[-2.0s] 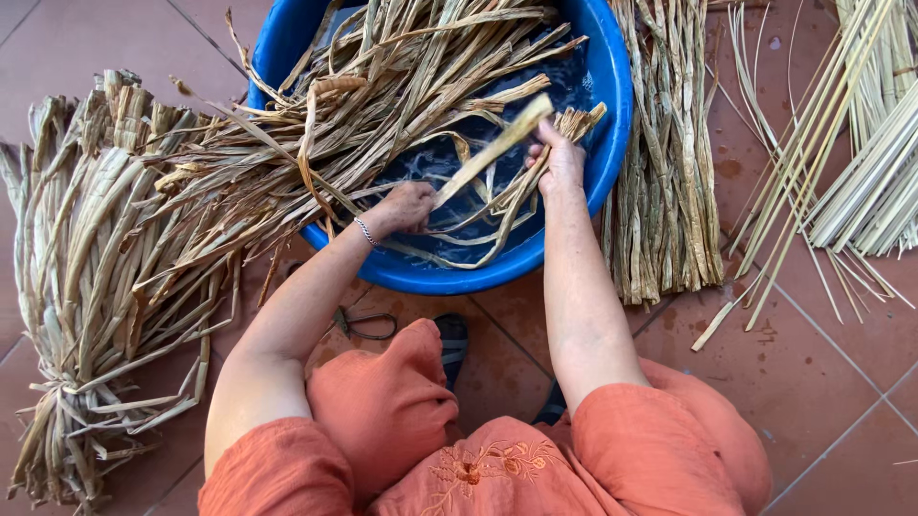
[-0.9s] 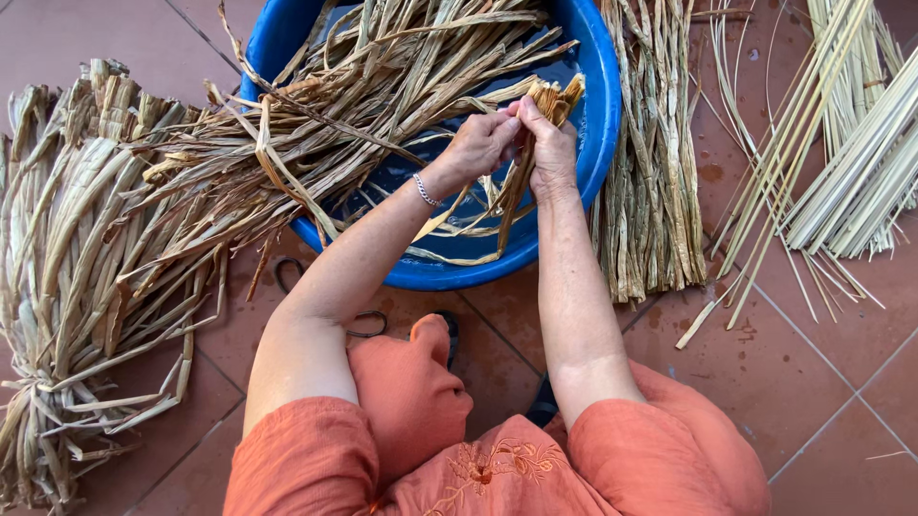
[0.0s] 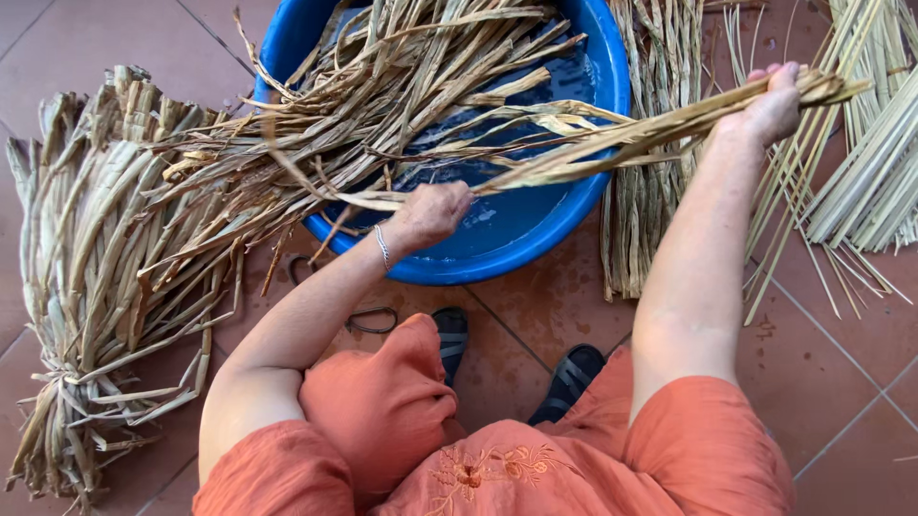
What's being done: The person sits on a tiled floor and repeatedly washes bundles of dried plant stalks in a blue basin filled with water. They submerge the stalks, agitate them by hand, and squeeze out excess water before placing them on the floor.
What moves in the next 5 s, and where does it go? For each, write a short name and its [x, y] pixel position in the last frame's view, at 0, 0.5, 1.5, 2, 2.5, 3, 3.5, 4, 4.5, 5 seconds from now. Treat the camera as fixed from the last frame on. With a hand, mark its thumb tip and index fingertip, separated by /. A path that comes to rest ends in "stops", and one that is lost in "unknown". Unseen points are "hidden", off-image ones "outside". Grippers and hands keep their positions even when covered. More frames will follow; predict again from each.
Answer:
small bundle of wet stalks: [631, 138] [596, 133] [612, 113] [522, 175] [530, 175] [507, 186] [506, 187] [506, 188] [576, 151] [555, 160]
left hand: [467, 198]/[457, 202] [531, 208]/[525, 98] [453, 211]/[450, 201] [415, 250]/[412, 238] [419, 133]/[404, 115] [454, 199]/[456, 200] [458, 176]/[457, 176] [508, 143]/[507, 149] [499, 179]/[495, 186] [413, 218]/[413, 215]
right hand: [798, 65]/[792, 67] [683, 43]/[659, 52] outside/[781, 14] [511, 119]/[516, 118] [553, 114]/[551, 127] [513, 138]/[511, 139] [509, 140]/[512, 138] [513, 132]/[507, 134] [657, 81]/[647, 83] [608, 88]/[602, 102]

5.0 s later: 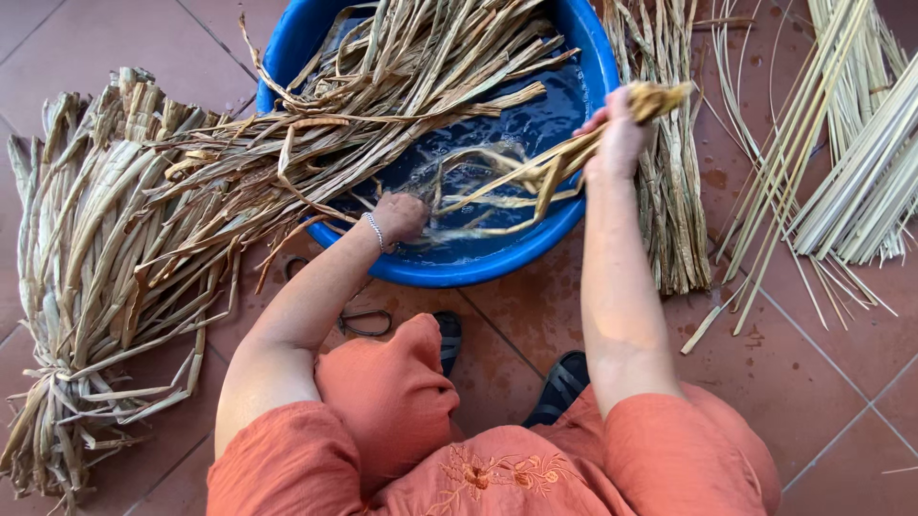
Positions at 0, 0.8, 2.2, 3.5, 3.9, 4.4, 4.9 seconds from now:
small bundle of wet stalks: [562, 161] [523, 182] [542, 143] [497, 194] [506, 199] [510, 187] [510, 192]
left hand: [420, 218]/[419, 215] [454, 141]/[450, 142] [508, 153]/[498, 157] [402, 116]/[399, 111] [403, 92]/[400, 93] [385, 110]/[381, 111] [432, 137]/[439, 120]
right hand: [616, 90]/[610, 104] [544, 132]/[541, 135] [584, 91]/[572, 91] [498, 140]/[504, 137] [515, 142]/[525, 143] [543, 122]/[544, 119] [519, 131]/[527, 132]

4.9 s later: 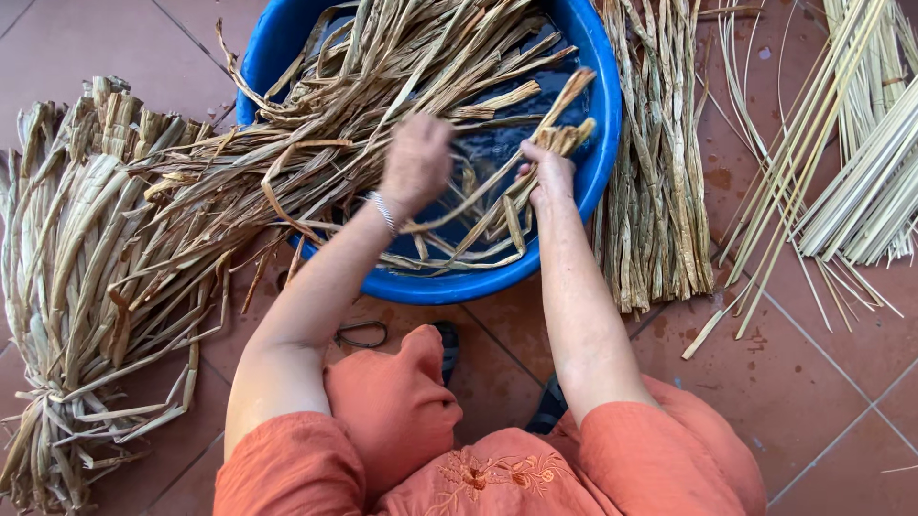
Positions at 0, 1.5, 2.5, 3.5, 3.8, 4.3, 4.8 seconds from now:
small bundle of wet stalks: [514, 204] [500, 209] [497, 216] [629, 141] [644, 137] [541, 166] [592, 58]
left hand: [434, 152]/[441, 135] [497, 157]/[491, 163] [491, 162]/[491, 172] [478, 195]/[472, 201] [436, 213]/[431, 214] [431, 226]/[425, 226] [598, 105]/[589, 50]
right hand: [521, 143]/[529, 142] [500, 154]/[511, 149] [499, 155]/[501, 155] [761, 68]/[744, 79] [841, 44]/[812, 62] [581, 90]/[586, 93] outside

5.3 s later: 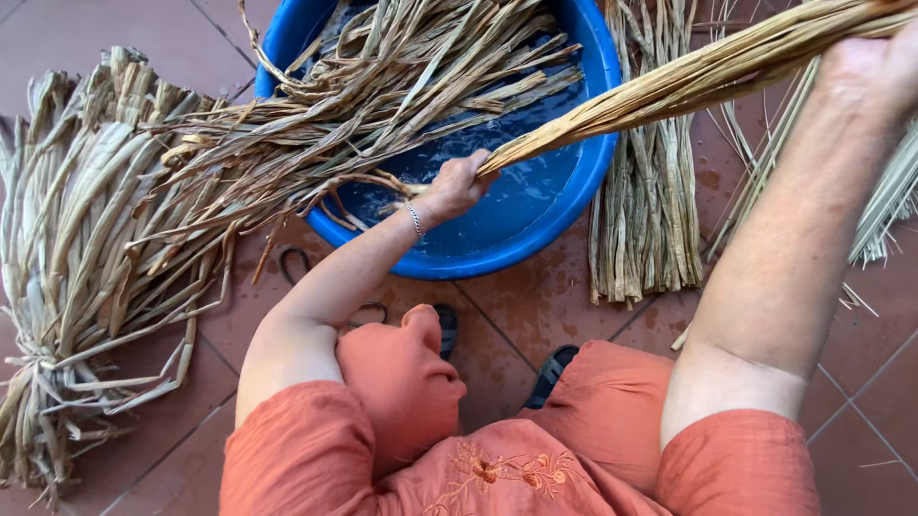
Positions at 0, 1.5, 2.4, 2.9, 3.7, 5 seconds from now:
small bundle of wet stalks: [645, 95] [552, 165] [531, 199] [520, 211] [540, 186] [575, 139]
left hand: [493, 176]/[483, 170] [438, 187]/[436, 187] [442, 146]/[448, 152] [431, 141]/[436, 161] [433, 149]/[436, 156] [416, 170]/[408, 167]
right hand: outside [494, 194]/[475, 112] [477, 203]/[475, 195] [458, 226]/[453, 221] [485, 186]/[484, 183] outside/[589, 3]

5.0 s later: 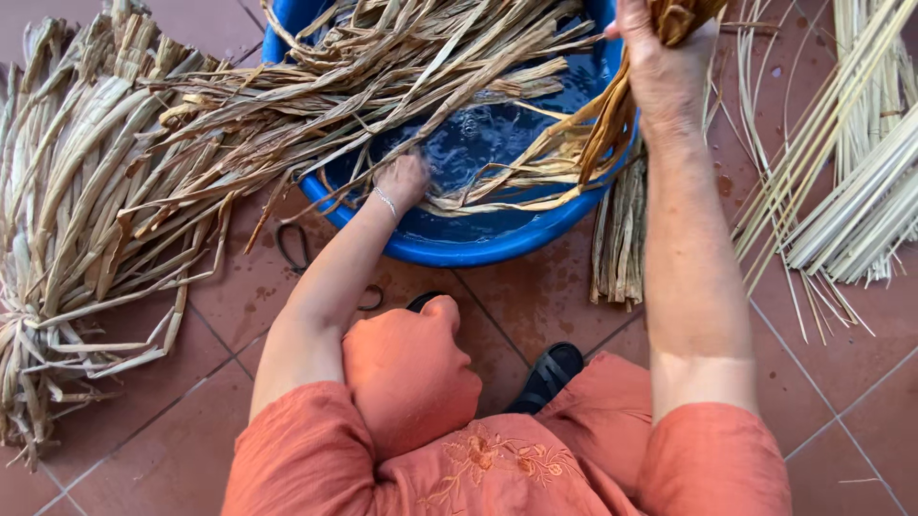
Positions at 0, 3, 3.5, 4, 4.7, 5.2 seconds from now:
small bundle of wet stalks: [591, 143] [828, 184] [673, 160] [669, 201] [687, 198] hidden
left hand: [424, 164]/[415, 159] [684, 92]/[681, 68] unknown
right hand: outside/[621, 6] outside [754, 273]/[745, 263] [671, 308]/[678, 303] [710, 294]/[716, 292] [616, 202]/[614, 195]

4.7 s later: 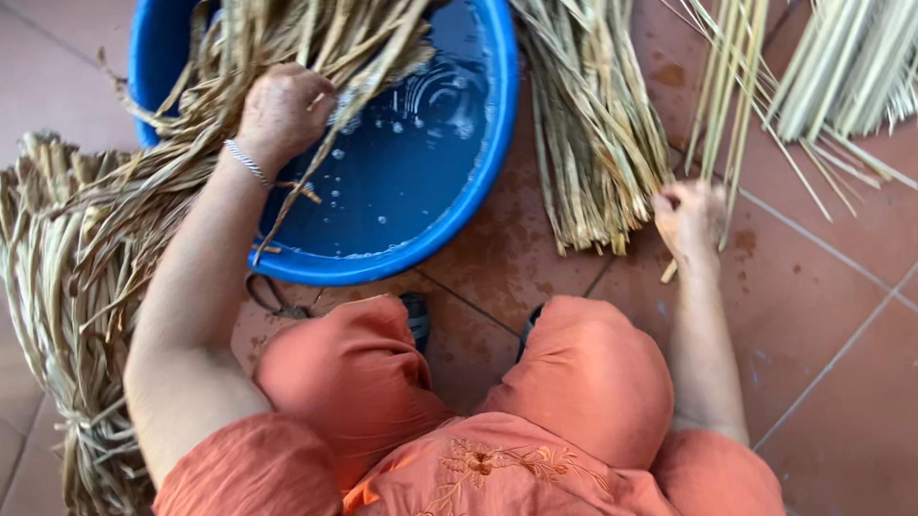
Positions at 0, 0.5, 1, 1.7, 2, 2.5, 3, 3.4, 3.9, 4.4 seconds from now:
large loose heap of dried stalks: [244, 93] [244, 93] [244, 93] [244, 93] [244, 93] [244, 93] [244, 93] [284, 85] [295, 104] [296, 113]
single flat stalk: hidden [426, 110] [437, 123] [457, 125] [474, 136] [425, 160] [444, 196] [432, 192] [453, 205] [437, 192]
left hand: [336, 100]/[331, 95] [391, 151]/[385, 144] [394, 167]/[397, 181] [463, 119]/[469, 125] [467, 137]/[462, 146] [373, 216]/[364, 222] [372, 140]/[337, 95] [360, 113]/[352, 90] [364, 173]/[367, 151] [357, 176]/[344, 156]
right hand: [658, 195]/[664, 192] [495, 148]/[494, 141] [474, 72]/[471, 67] [470, 110]/[461, 115] [494, 95]/[488, 98] [524, 26]/[510, 34] [492, 71]/[493, 87] [500, 72]/[486, 81] [465, 90]/[469, 95] [491, 71]/[495, 79]

